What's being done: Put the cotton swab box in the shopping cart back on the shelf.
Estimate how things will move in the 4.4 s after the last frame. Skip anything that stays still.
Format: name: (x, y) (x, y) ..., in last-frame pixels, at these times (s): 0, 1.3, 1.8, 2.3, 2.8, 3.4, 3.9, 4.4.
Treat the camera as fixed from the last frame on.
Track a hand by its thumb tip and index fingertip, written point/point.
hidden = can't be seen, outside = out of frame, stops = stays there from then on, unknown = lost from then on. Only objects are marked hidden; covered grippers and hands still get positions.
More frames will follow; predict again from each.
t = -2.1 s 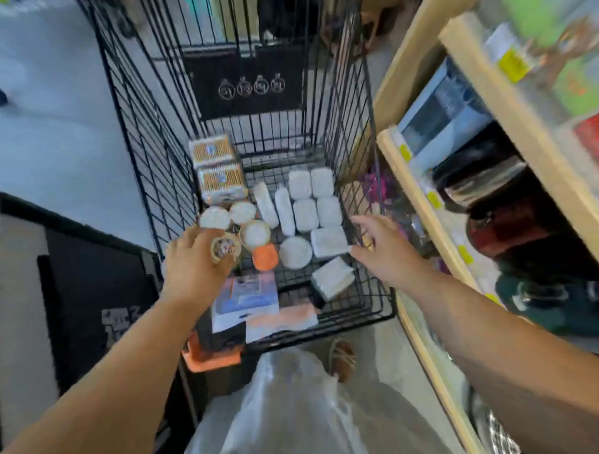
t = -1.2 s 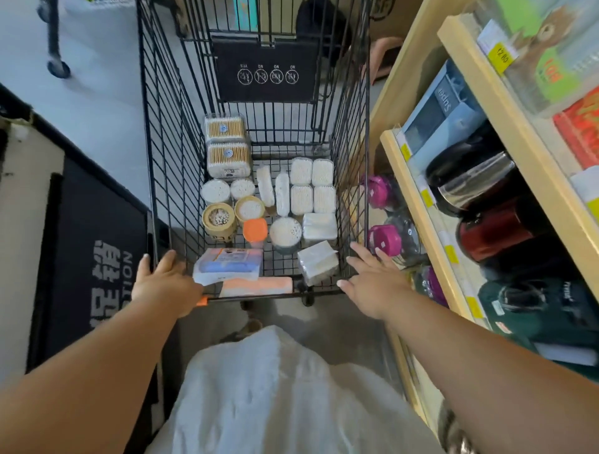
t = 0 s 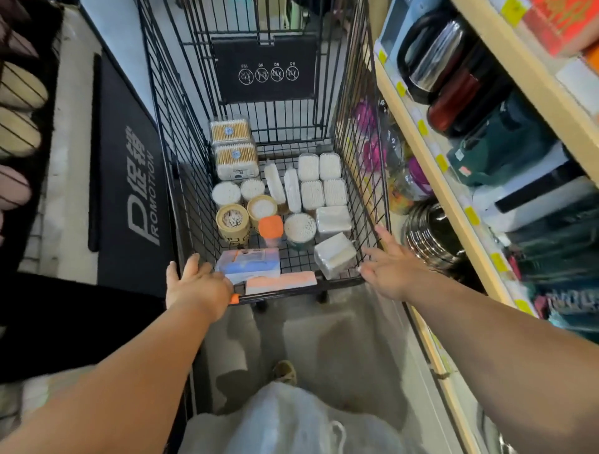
black wire shopping cart: (271, 159) (355, 376) outside outside outside outside outside outside
clear rectangular cotton swab box: (236, 159) (236, 159) (236, 159) (236, 159) (236, 159) (236, 159) (236, 159) outside
left hand: (214, 287)/(222, 275) outside outside outside outside outside outside outside
right hand: (362, 261)/(359, 270) outside outside outside outside outside outside outside

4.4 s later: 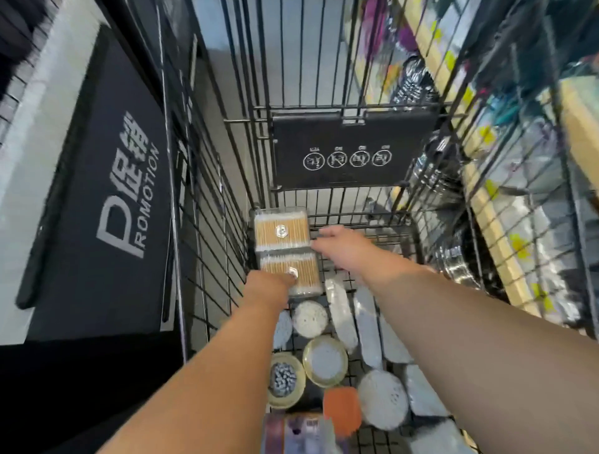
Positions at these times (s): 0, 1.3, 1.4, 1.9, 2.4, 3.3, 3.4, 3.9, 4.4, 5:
clear rectangular cotton swab box: (291, 272) (314, 266) (335, 259) hidden hidden hidden hidden hidden hidden hidden
clear rectangular cotton swab box: (282, 230) (325, 214) (369, 197) hidden hidden hidden hidden hidden hidden hidden
left hand: (284, 278)/(262, 276) (336, 266)/(285, 268) (355, 263)/(299, 253) unknown
right hand: (311, 241)/(315, 234) (322, 228)/(345, 217) (363, 216)/(392, 202) unknown

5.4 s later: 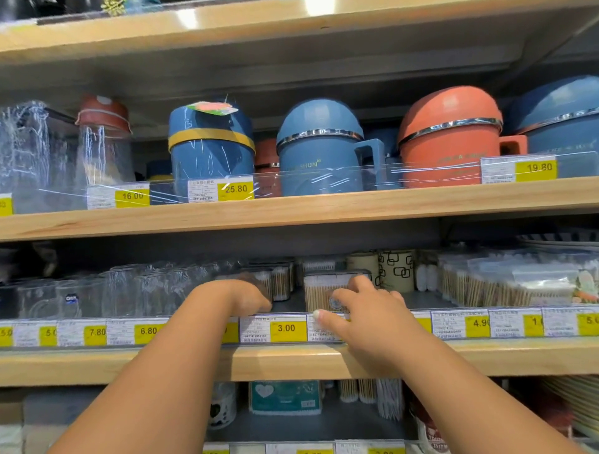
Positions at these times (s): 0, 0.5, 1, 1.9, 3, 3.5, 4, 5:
clear rectangular cotton swab box: (248, 282) (248, 286) (228, 281) (228, 281) hidden hidden hidden hidden
clear rectangular cotton swab box: (334, 290) (313, 292) (305, 293) (291, 295) (231, 295) (225, 302) stops
left hand: (266, 305)/(263, 305) (265, 310)/(273, 291) (277, 290)/(283, 262) (265, 290)/(278, 269) (193, 327)/(193, 294) (157, 393)/(147, 342) outside unknown
right hand: (317, 308)/(331, 294) (300, 306)/(313, 291) (306, 290)/(338, 274) (294, 283)/(317, 274) (214, 305)/(247, 311) (205, 330)/(218, 299) outside unknown

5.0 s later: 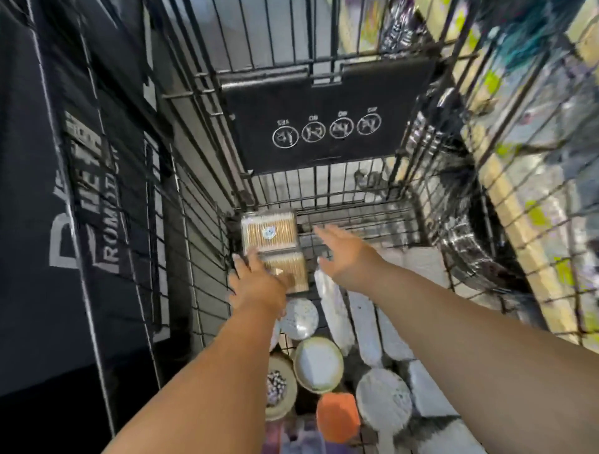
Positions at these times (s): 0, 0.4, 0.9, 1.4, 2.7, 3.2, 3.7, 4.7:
clear rectangular cotton swab box: (284, 271) (287, 272) (290, 274) (297, 263) hidden hidden hidden hidden
clear rectangular cotton swab box: (270, 231) (265, 230) (270, 233) (325, 213) hidden hidden hidden hidden
left hand: (279, 279)/(248, 246) (297, 274)/(251, 245) (307, 274)/(250, 240) (311, 272)/(268, 232) unknown
right hand: (316, 256)/(315, 223) (269, 239)/(285, 206) (270, 244)/(296, 234) (312, 226)/(342, 211) unknown

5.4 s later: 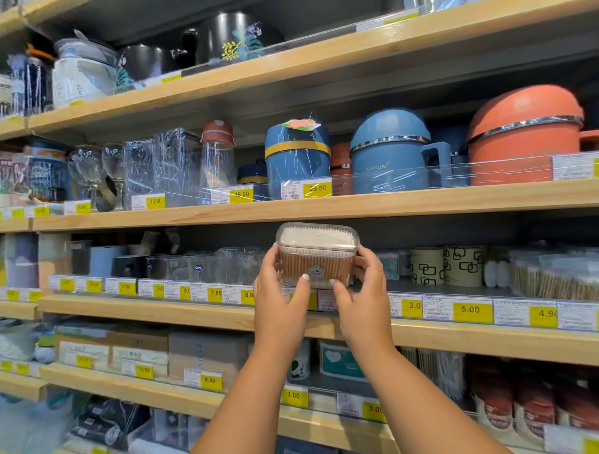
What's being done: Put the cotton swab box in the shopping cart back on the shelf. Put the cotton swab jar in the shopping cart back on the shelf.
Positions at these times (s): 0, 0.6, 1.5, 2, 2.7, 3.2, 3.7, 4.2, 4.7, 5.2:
clear rectangular cotton swab box: (316, 255) (320, 251) (362, 251) (361, 249) (318, 242) (305, 244) stops
left hand: (305, 276)/(281, 242) (308, 293)/(286, 242) (320, 293)/(303, 250) (312, 292)/(306, 251) (312, 297)/(301, 252) (308, 301)/(296, 252) (311, 299)/(297, 254) (312, 309)/(297, 270) (231, 440)/(211, 385) outside
right hand: (334, 279)/(353, 244) (332, 278)/(359, 234) (369, 254)/(397, 240) (370, 250)/(392, 246) (335, 250)/(351, 232) (333, 267)/(334, 240) (331, 279)/(332, 241) (330, 298)/(334, 258) (264, 426)/(251, 367) outside

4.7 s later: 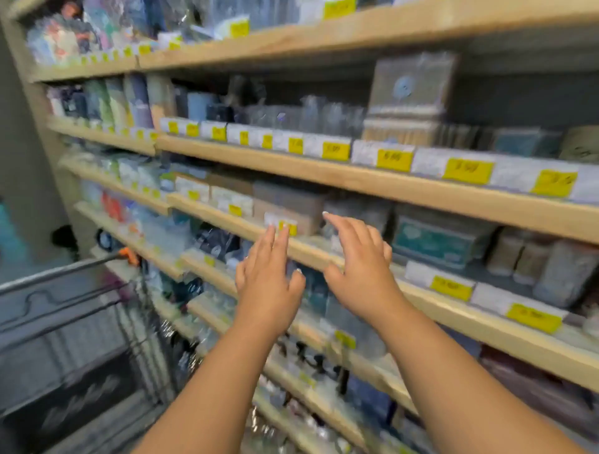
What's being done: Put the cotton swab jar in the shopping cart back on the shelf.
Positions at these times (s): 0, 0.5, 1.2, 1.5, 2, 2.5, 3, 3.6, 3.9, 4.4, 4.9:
round cotton swab jar with pink label: hidden outside outside outside outside outside outside (81, 424) (126, 342) (258, 194) (531, 93)
round cotton swab jar with green and purple label: hidden outside outside outside outside outside outside (125, 397) (170, 322) (316, 197) outside
left hand: (298, 266)/(284, 220) (141, 446)/(132, 423) outside outside outside outside outside (89, 420)/(71, 405) (131, 329)/(112, 313) (278, 183)/(254, 144) (572, 87)/(537, 29)
right hand: (329, 262)/(323, 212) (189, 410)/(180, 377) outside outside outside outside outside (123, 389)/(138, 369) (166, 311)/(173, 301) (306, 176)/(320, 163) outside

